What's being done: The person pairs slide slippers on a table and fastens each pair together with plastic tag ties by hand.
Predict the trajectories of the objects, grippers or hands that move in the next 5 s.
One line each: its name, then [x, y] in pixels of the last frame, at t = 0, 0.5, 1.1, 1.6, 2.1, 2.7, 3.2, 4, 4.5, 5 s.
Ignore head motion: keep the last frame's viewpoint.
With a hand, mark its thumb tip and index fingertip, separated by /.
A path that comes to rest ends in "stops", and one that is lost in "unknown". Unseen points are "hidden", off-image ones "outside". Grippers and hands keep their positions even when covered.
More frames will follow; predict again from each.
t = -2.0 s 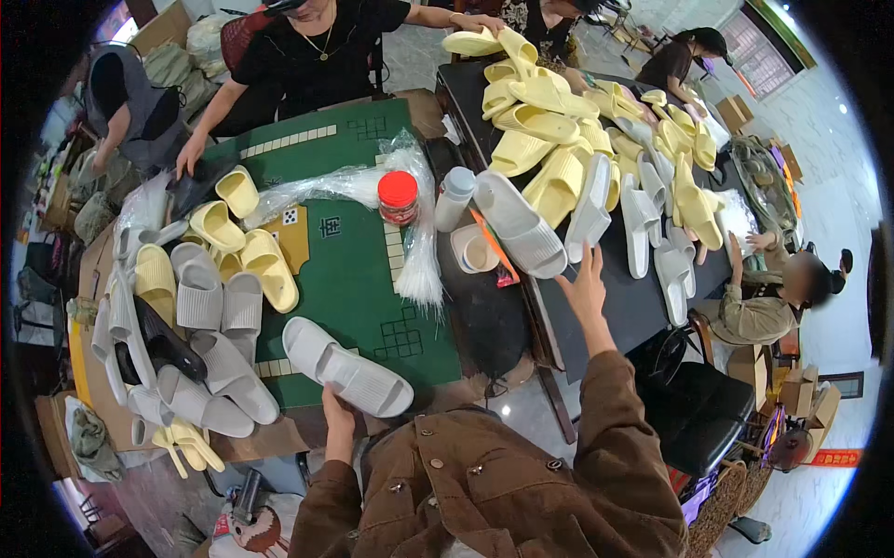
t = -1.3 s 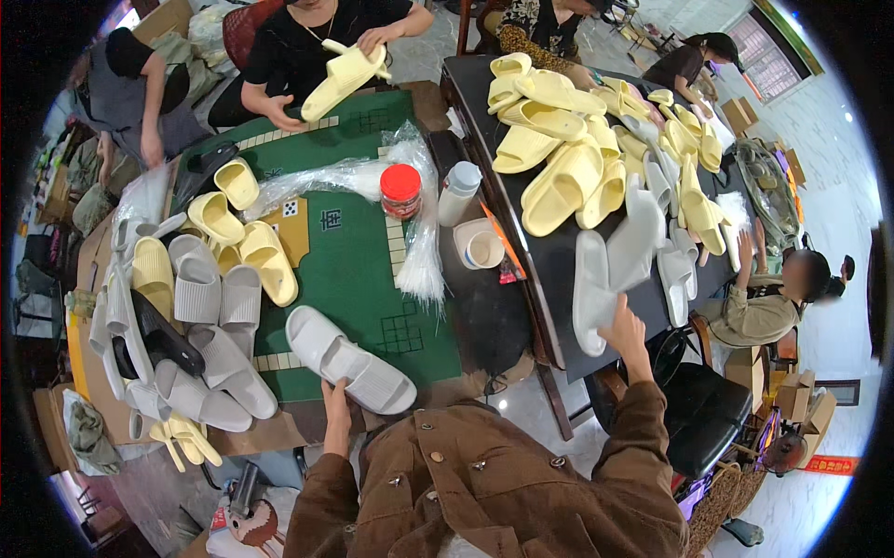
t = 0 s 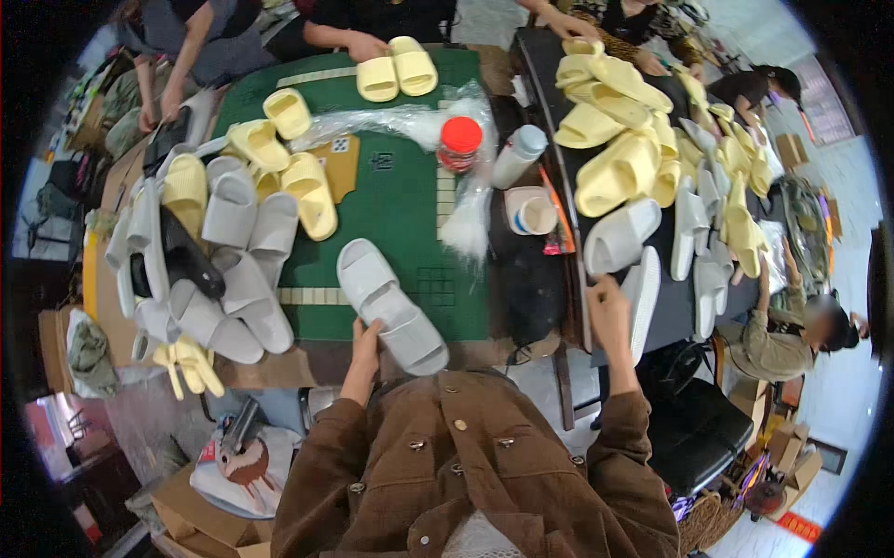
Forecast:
grey ribbed slide slipper: [377, 290] [386, 296] [341, 286] [360, 301] [360, 299] [378, 320] [377, 321] [387, 318] stops
grey ribbed slide slipper: [408, 332] [429, 320] [467, 321] [434, 311] [424, 310] [425, 315] stops
thin clear plastic tag tie: hidden hidden hidden hidden hidden hidden hidden [474, 277] [474, 277] [427, 322]
left hand: [378, 321]/[364, 313] [370, 313]/[376, 312] [280, 294]/[288, 281] [341, 304]/[330, 290] [381, 314]/[367, 290] [406, 329]/[395, 317] [404, 335]/[393, 318] [417, 347]/[404, 319] [421, 350]/[410, 323] [420, 328]/[429, 324]
right hand: [586, 294]/[596, 274] [460, 335]/[460, 323] [526, 327]/[521, 304] [474, 293]/[479, 273] [450, 312]/[462, 281] [447, 315]/[444, 291] [499, 219]/[491, 204] [483, 269]/[484, 269] [480, 260]/[479, 257] [430, 319]/[434, 316]

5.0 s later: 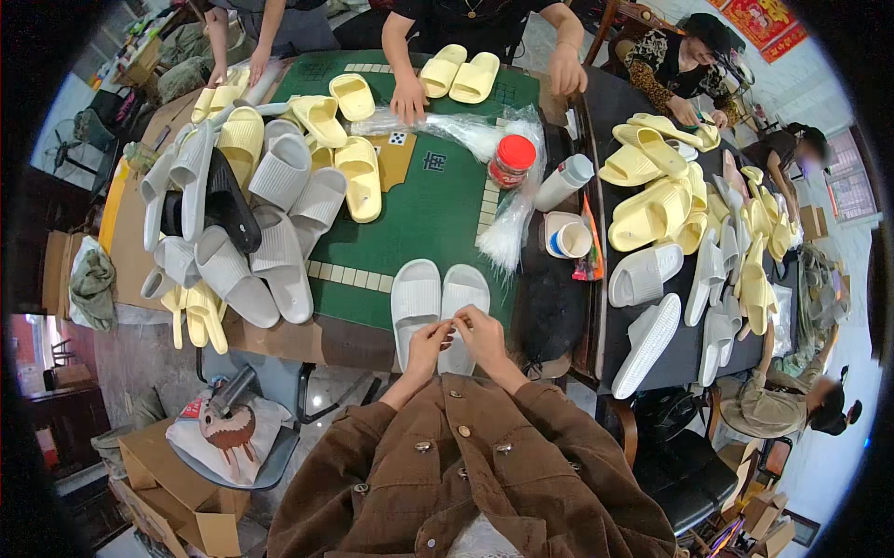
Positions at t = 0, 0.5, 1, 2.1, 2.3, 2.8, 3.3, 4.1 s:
thin clear plastic tag tie: [453, 321] [446, 325] [359, 312] [438, 332] hidden hidden hidden [457, 284]
left hand: [445, 326]/[453, 324] [440, 326]/[447, 326] [364, 319]/[368, 320] [440, 347]/[433, 336] [445, 342]/[433, 326] [447, 337]/[430, 317] [443, 330]/[435, 328] [445, 341]/[437, 326]
right hand: [458, 319]/[462, 317] [448, 329]/[452, 325] [475, 343]/[471, 339] [457, 341]/[451, 333] [455, 341]/[447, 325] [452, 352]/[448, 325] [457, 352]/[448, 329] [463, 287]/[463, 281]

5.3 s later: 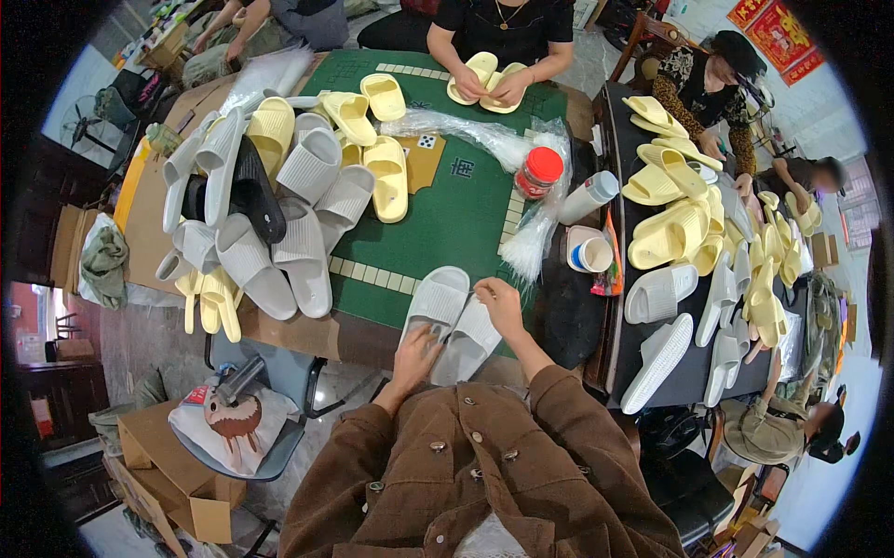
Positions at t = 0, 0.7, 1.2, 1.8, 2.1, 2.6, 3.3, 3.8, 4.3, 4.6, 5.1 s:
thin clear plastic tag tie: [465, 296] [462, 304] [462, 317] [463, 322] [461, 323] [462, 322] hidden hidden hidden hidden hidden
left hand: [440, 344]/[436, 333] [460, 312]/[459, 307] [457, 320]/[455, 316] [458, 327]/[456, 322] [458, 328]/[456, 324] [460, 327]/[458, 324] [438, 320]/[441, 304] [432, 326]/[437, 314] stops
right hand: [478, 290]/[478, 287] [473, 311]/[471, 307] [475, 320]/[477, 317] [472, 327]/[472, 322] [471, 330]/[473, 324] [470, 328]/[474, 322] [693, 362]/[493, 201] [679, 294]/[485, 165] [609, 323]/[417, 209] [644, 321]/[463, 216] [636, 399]/[458, 318]

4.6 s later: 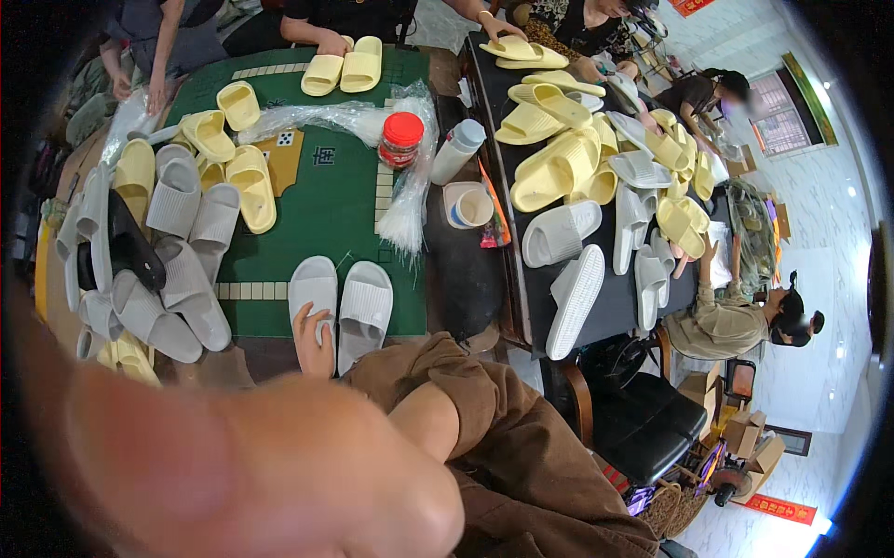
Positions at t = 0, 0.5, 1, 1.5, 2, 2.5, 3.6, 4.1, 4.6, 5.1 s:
grey ribbed slide slipper: [576, 300] [576, 300] [576, 300] [576, 300] [576, 300] [577, 299] [523, 320] [573, 335] [549, 292] [537, 343]
grey ribbed slide slipper: [562, 233] [562, 233] [562, 233] [562, 233] [562, 233] [562, 233] [562, 233] [562, 233] [553, 240] [559, 306]
left hand: [325, 326]/[328, 313] [326, 328]/[329, 315] [326, 327]/[329, 313] [327, 328]/[330, 314] [327, 328]/[329, 315] [332, 329]/[334, 318] [334, 332]/[339, 321] [332, 333]/[335, 323] [335, 336]/[337, 325] [356, 352]/[354, 331]
right hand: [336, 320]/[150, 248] [373, 442]/[159, 364] [276, 382]/[133, 335] [250, 492]/[137, 448] [213, 411]/[116, 392] [569, 290]/[598, 283] [537, 323]/[560, 291] [576, 312]/[568, 301] [565, 273]/[568, 252] [561, 333]/[566, 319]

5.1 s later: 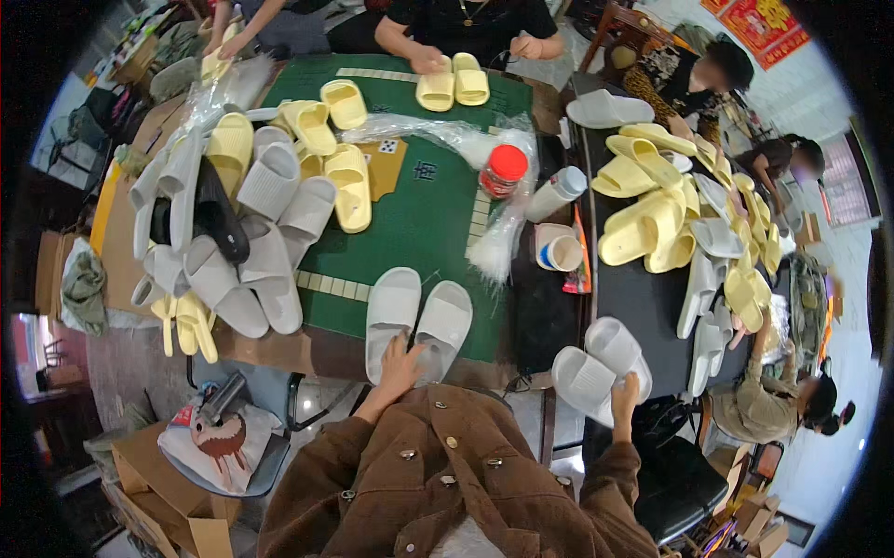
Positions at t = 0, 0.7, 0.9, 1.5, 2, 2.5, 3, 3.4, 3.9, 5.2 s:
grey ribbed slide slipper: [391, 324] [334, 325] [321, 335] [308, 346] [235, 260] [187, 152] stops
grey ribbed slide slipper: [440, 332] [381, 325] [368, 335] [358, 354] [299, 250] [241, 156] [242, 155] [233, 163] stops
grey ribbed slide slipper: [590, 388] [458, 320] [417, 313] [398, 315] stops
grey ribbed slide slipper: [619, 357] [493, 299] [454, 311] [447, 321] [449, 320] [454, 320] [454, 321] [443, 321] stops
thin clear plastic tag tie: hidden hidden hidden hidden hidden hidden hidden hidden [491, 297] [482, 363]
left hand: [417, 365]/[420, 345] [367, 345]/[364, 331] [357, 356]/[352, 340] [342, 372]/[339, 361] [278, 276]/[274, 267] [236, 161]/[221, 145] [237, 171]/[221, 151] [385, 309]/[383, 274] [416, 344]/[438, 314] [420, 347]/[439, 314]
right hand: [613, 382]/[620, 369] [486, 306]/[498, 308] [446, 313]/[458, 312] [442, 342]/[446, 319] [442, 343]/[446, 319] [441, 345]/[446, 321] [431, 351]/[435, 323] [436, 344]/[436, 330] [490, 308]/[501, 298] [484, 357]/[485, 362]

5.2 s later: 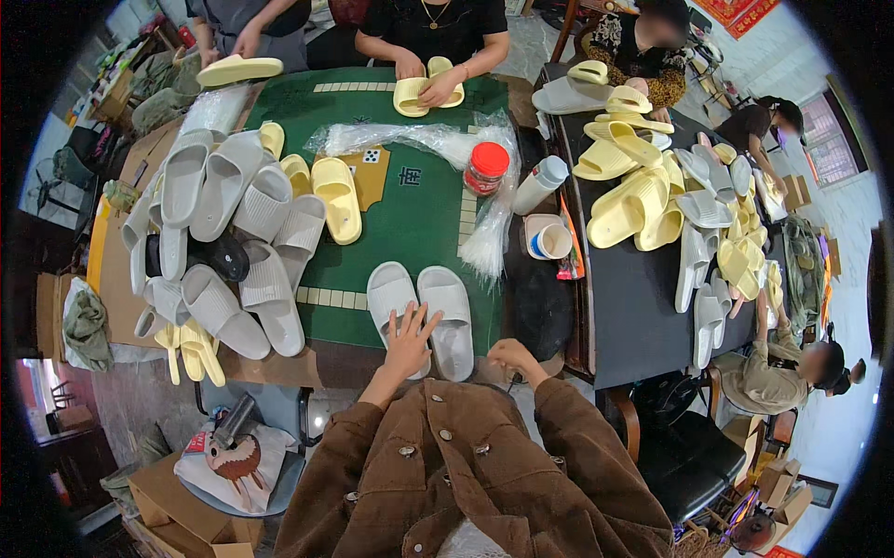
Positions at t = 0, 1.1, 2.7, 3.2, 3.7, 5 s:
thin clear plastic tag tie: [487, 359] [472, 351] hidden hidden hidden [351, 346]
left hand: [425, 349]/[440, 315] [467, 351]/[472, 340] [473, 352]/[472, 348] [471, 359]/[470, 355] [473, 359]/[473, 354] [365, 354]/[373, 356]
right hand: [488, 352]/[490, 357] [473, 363]/[473, 367] [485, 251]/[485, 249] [481, 233]/[510, 225] [484, 243]/[502, 235] [454, 273]/[455, 255]

